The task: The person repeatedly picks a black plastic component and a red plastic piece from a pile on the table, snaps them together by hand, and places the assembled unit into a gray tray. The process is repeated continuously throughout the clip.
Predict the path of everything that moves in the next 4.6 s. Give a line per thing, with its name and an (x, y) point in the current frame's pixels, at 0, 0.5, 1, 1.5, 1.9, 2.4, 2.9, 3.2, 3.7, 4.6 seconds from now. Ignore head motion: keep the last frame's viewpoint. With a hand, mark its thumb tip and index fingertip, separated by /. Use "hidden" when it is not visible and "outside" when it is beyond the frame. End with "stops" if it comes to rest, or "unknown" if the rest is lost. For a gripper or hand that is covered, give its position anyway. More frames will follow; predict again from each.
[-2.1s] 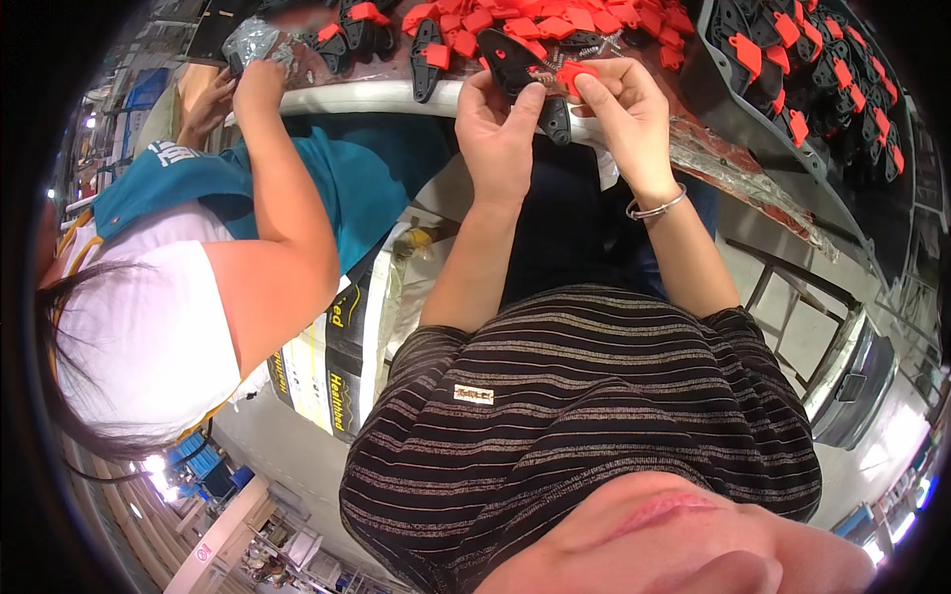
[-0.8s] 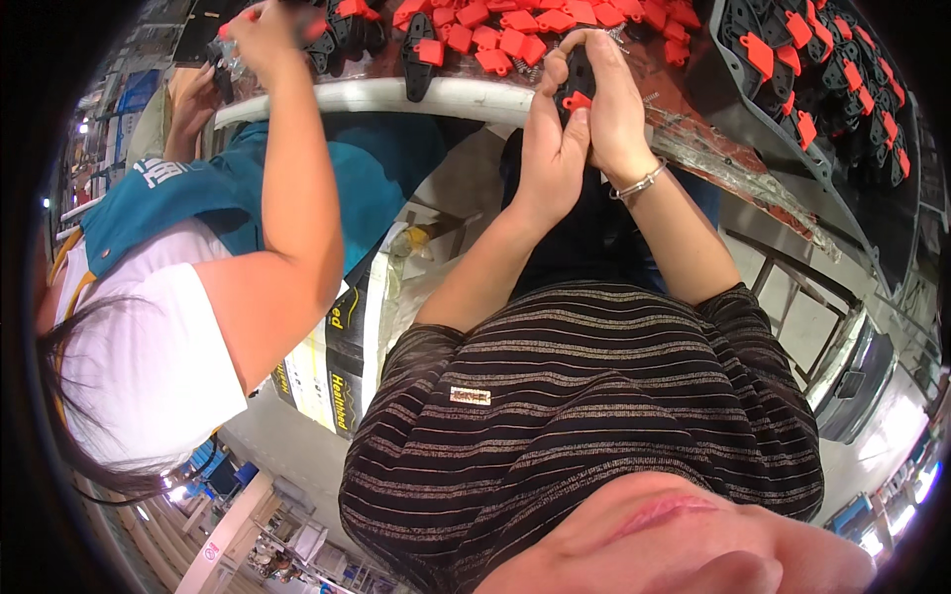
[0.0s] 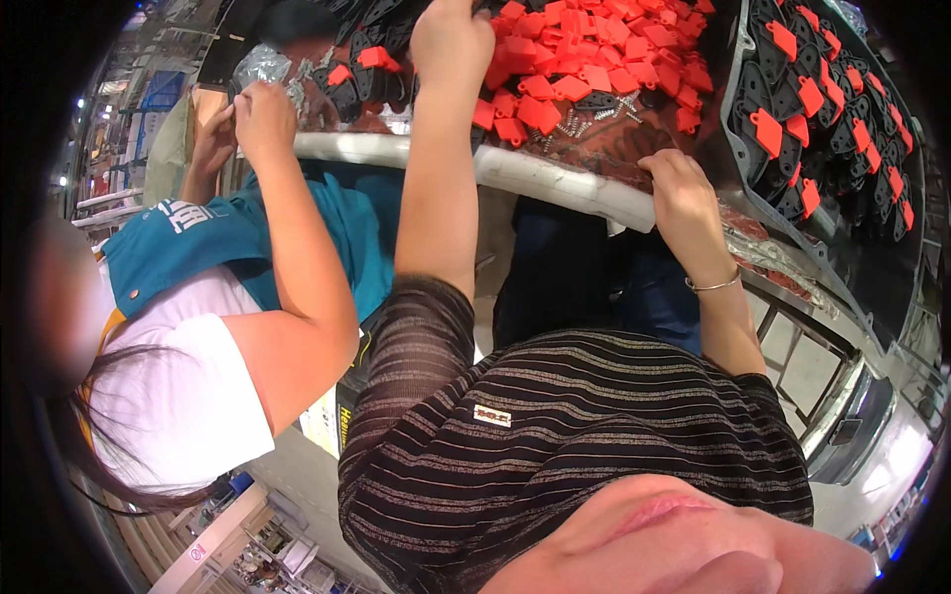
black plastic base plate: (517, 128) (473, 116) stops
red plastic lever: (525, 135) (485, 113) stops
black plastic base plate: hidden hidden (561, 144) (572, 169) (572, 166) (547, 156) (509, 144) (516, 149) (545, 162) (588, 173)
small metal spring: hidden hidden (627, 159) (595, 171) (589, 177) (563, 157) (529, 140) (538, 143) (569, 157) hidden
red plastic lever: hidden hidden hidden hidden hidden hidden hidden (573, 116) (596, 167) (617, 214)
left hand: (479, 13)/outside outside (567, 140)/(569, 131) (572, 169)/(576, 161) (575, 166)/(576, 155) (550, 157)/(553, 149) (508, 139)/(513, 132) (515, 143)/(518, 132) (556, 161)/(549, 143) (602, 201)/(605, 164)
right hand: (659, 180)/(651, 165) (665, 188)/(656, 172) (641, 155)/(637, 148) (614, 173)/(616, 170) (602, 180)/(602, 172) (575, 158)/(574, 156) (573, 91)/(579, 67) (579, 133)/(583, 109) (603, 170)/(602, 155) (609, 137)/(567, 129)

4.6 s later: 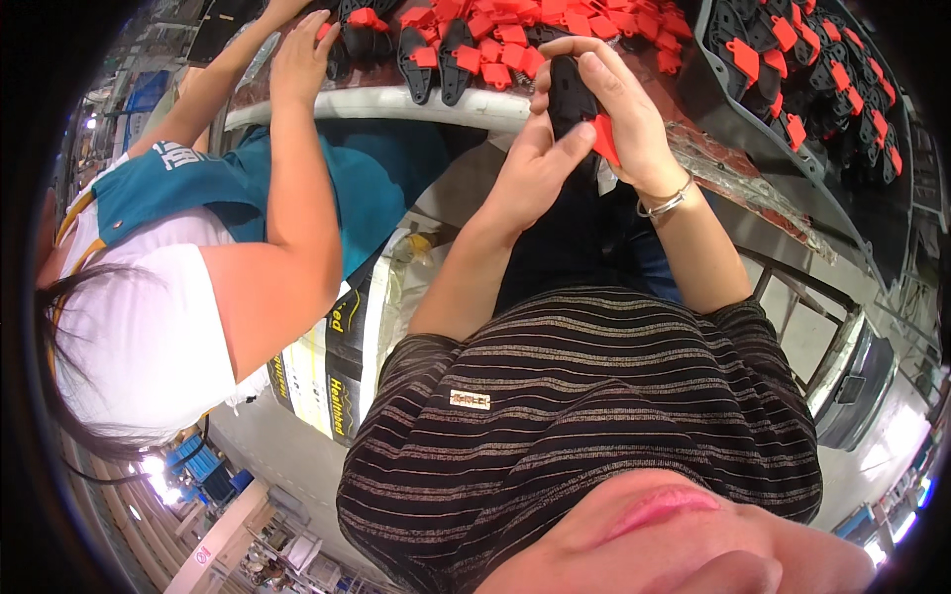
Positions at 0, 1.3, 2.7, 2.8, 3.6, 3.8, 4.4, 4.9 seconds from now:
black plastic base plate: (572, 101) (513, 85) (584, 101) (583, 101) (530, 92) (531, 92) (575, 103) (553, 74)
red plastic lever: (603, 138) (576, 123) (608, 138) (607, 138) (567, 113) (571, 109) (597, 143) (562, 94)
left hand: (588, 129)/(589, 99) (508, 76)/(520, 76) (598, 133)/(579, 87) (600, 135)/(579, 86) (545, 103)/(533, 85) (549, 108)/(538, 89) (585, 133)/(560, 81) (556, 99)/(530, 60)
right hand: (589, 58)/(549, 57) (575, 117)/(579, 101) (632, 51)/(575, 50) (631, 49)/(575, 49) (571, 118)/(574, 137) (570, 119)/(572, 135) (610, 56)/(562, 53) (622, 44)/(596, 39)

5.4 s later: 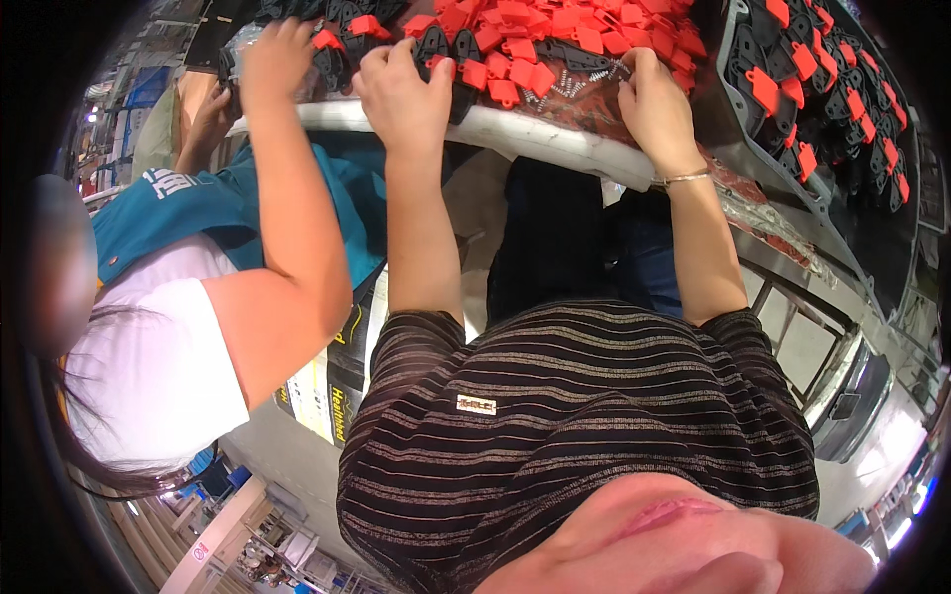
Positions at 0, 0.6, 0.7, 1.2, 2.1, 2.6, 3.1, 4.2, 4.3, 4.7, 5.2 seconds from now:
black plastic base plate: (428, 56) hidden hidden hidden (430, 78) stops
black plastic base plate: hidden hidden hidden outside (561, 106) (512, 104) (512, 105) (534, 115) (551, 114) (538, 106) (558, 113)
small metal spring: (624, 67) (614, 108) (619, 109) (618, 103) (580, 114) (532, 103) (533, 104) (563, 123) (564, 122) (566, 118) hidden
red plastic lever: hidden hidden hidden hidden hidden hidden (581, 107) (598, 129) (601, 130) (604, 120) (602, 129)
left hand: (452, 58)/(424, 34) outside outside outside (573, 129)/(563, 105) (520, 111)/(514, 97) (522, 105)/(508, 92) (553, 129)/(540, 108) (562, 132)/(550, 111) (557, 125)/(541, 104) (573, 135)/(565, 112)
right hand: (628, 81)/(631, 60) (614, 114)/(619, 106) (615, 116)/(620, 109) (617, 109)/(619, 103) (586, 120)/(584, 118) (585, 60)/(589, 42) (587, 103)/(578, 96) (597, 134)/(596, 123) (599, 136)/(595, 120) (594, 130)/(604, 109) (589, 146)/(597, 123)

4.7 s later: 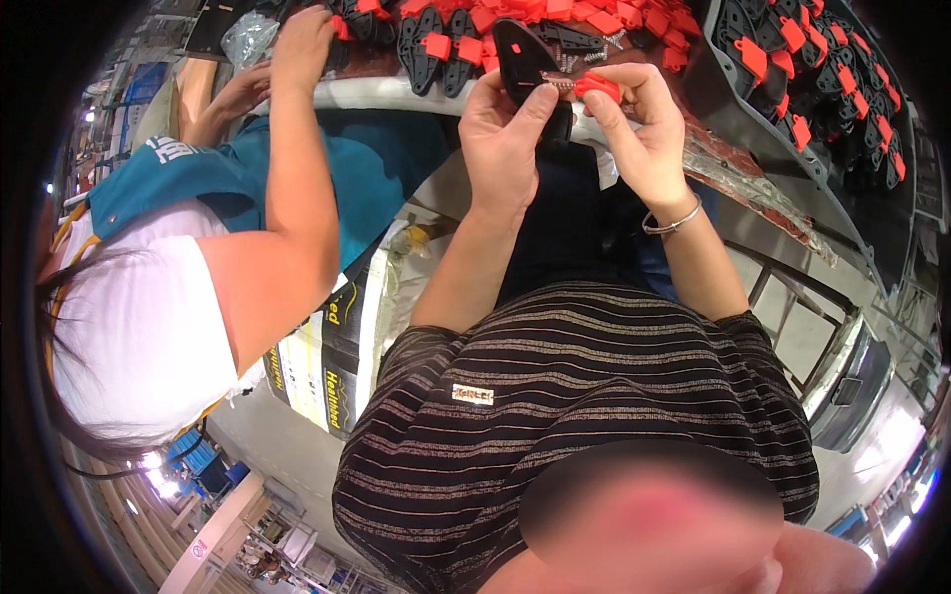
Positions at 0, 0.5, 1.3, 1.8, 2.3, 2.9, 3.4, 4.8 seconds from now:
black plastic base plate: (532, 79) (552, 84) (584, 104) (591, 93) (411, 44) stops
red plastic lever: (597, 89) (596, 95) (604, 143) (589, 122) (422, 46) (429, 41) stops
small metal spring: hidden hidden hidden hidden hidden hidden (607, 85) (587, 77)
left hand: (551, 91)/(536, 73) (567, 101)/(559, 80) (589, 131)/(573, 83) (591, 118)/(583, 55) (417, 43)/(387, 27) (534, 5)/outside outside (573, 94)/(563, 70)
right hand: (588, 97)/(597, 77) (583, 110)/(591, 90) (613, 46)/(561, 62) (623, 32)/(578, 47) (600, 54)/(608, 43) (611, 60)/(614, 48) (598, 87)/(610, 87) (593, 82)/(588, 72)

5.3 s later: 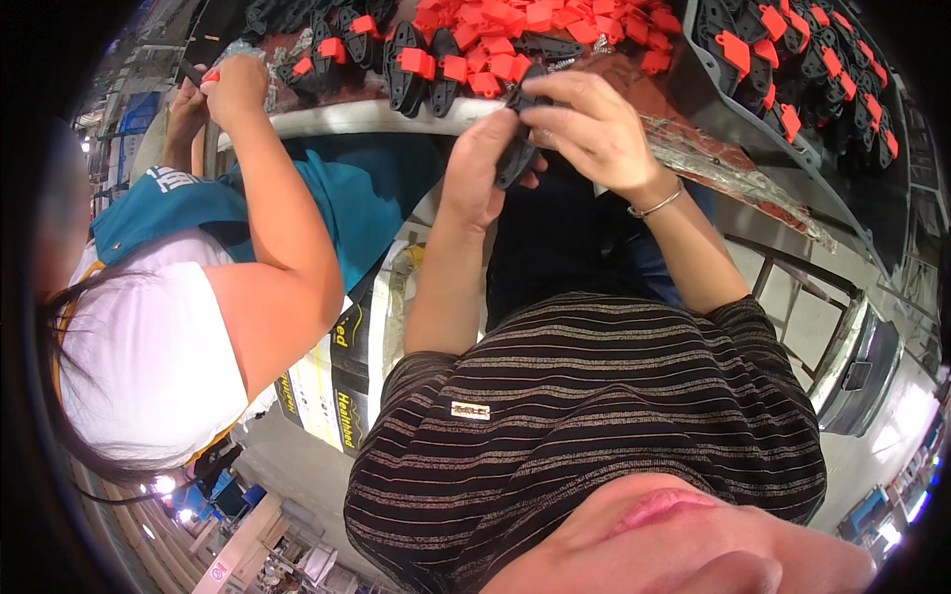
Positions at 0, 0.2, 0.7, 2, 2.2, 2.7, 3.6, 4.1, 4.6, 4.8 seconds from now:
black plastic base plate: (520, 128) (498, 102) (487, 100) (494, 90) (508, 95) (512, 96) (522, 99) (524, 95) stops
small metal spring: (530, 94) (516, 97) (508, 95) (518, 78) (534, 91) (540, 94) (550, 102) (554, 97) stops
red plastic lever: hidden hidden hidden (561, 73) (576, 77) (578, 91) (583, 99) stops
left hand: (510, 117)/(524, 113) (502, 106)/(504, 101) (498, 103)/(491, 94) (507, 98)/(501, 82) (513, 100)/(508, 87) (528, 104)/(518, 86) (542, 119)/(533, 93) (541, 114)/(535, 92) stops
right hand: (555, 120)/(540, 98) (618, 73)/(602, 37) (571, 28)/(576, 24) (572, 77)/(553, 58) (584, 84)/(571, 69) (571, 94)/(586, 58) (571, 99)/(585, 48) (572, 93)/(584, 30) (578, 105)/(589, 37) (582, 97)/(589, 31)

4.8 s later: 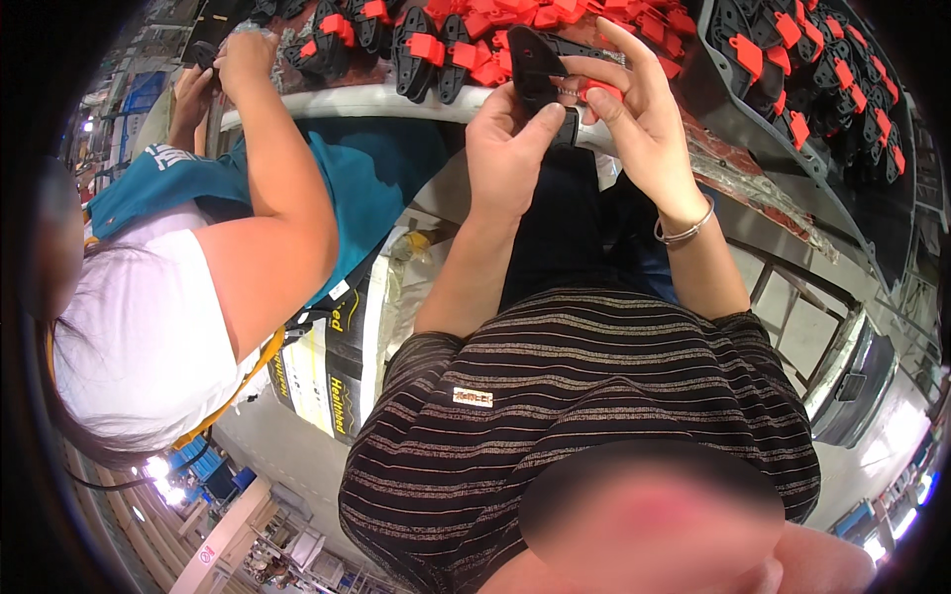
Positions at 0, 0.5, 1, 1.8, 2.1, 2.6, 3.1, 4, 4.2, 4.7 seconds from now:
black plastic base plate: (541, 86) (542, 87) (523, 80) (533, 78) (551, 77) (585, 93) (596, 92) (558, 80) (575, 83) (608, 113)
red plastic lever: (600, 94) (597, 97) (583, 101) (584, 101) (586, 94) (615, 121) (619, 125) (596, 95) (612, 105) (615, 123)
left hand: (558, 107)/(552, 84) (572, 107)/(557, 81) (555, 92)/(545, 84) (552, 86)/(555, 80) (569, 99)/(566, 82) (587, 105)/(599, 94) (601, 115)/(605, 104) (587, 108)/(596, 105) (598, 116)/(607, 114) (620, 143)/(610, 114)
right hand: (593, 90)/(604, 26) (592, 94)/(601, 28) (591, 96)/(584, 98) (578, 113)/(587, 102) (581, 102)/(589, 102) (634, 38)/(586, 14) (628, 50)/(607, 21) (614, 92)/(615, 106) (626, 78)/(620, 78) (632, 46)/(594, 50)

